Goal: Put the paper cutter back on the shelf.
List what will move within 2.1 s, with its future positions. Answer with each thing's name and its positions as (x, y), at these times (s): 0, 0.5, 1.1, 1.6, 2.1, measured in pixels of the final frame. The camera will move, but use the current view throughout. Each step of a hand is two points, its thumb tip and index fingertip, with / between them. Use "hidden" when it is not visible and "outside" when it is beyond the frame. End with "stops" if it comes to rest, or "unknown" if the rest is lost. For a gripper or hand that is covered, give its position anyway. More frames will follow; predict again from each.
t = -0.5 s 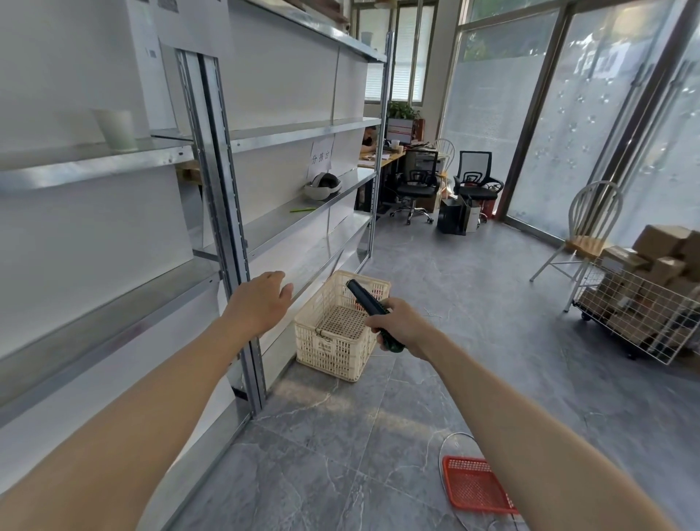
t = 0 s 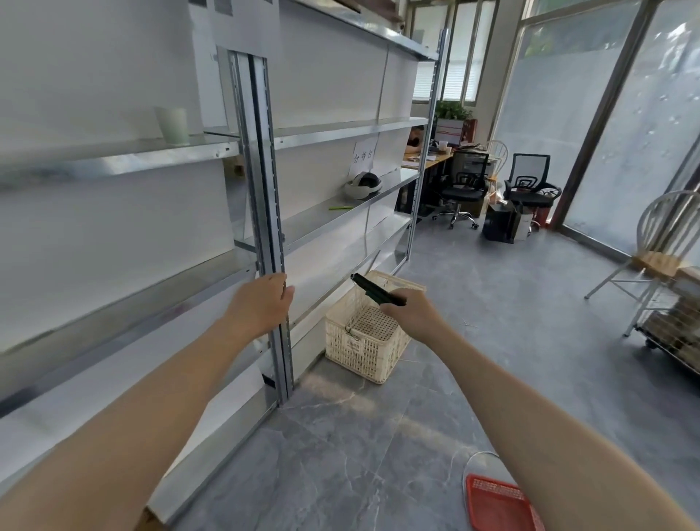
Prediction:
black and green paper cutter: (378, 292) (330, 259) (261, 227) (226, 232) (205, 262)
left hand: (289, 283)/(284, 288) (244, 255)/(238, 267) (185, 231)/(179, 232) (178, 243)/(167, 243) (170, 271)/(160, 277)
right hand: (382, 306)/(382, 309) (335, 265)/(334, 264) (268, 233)/(268, 237) (234, 236)/(235, 239) (214, 261)/(213, 264)

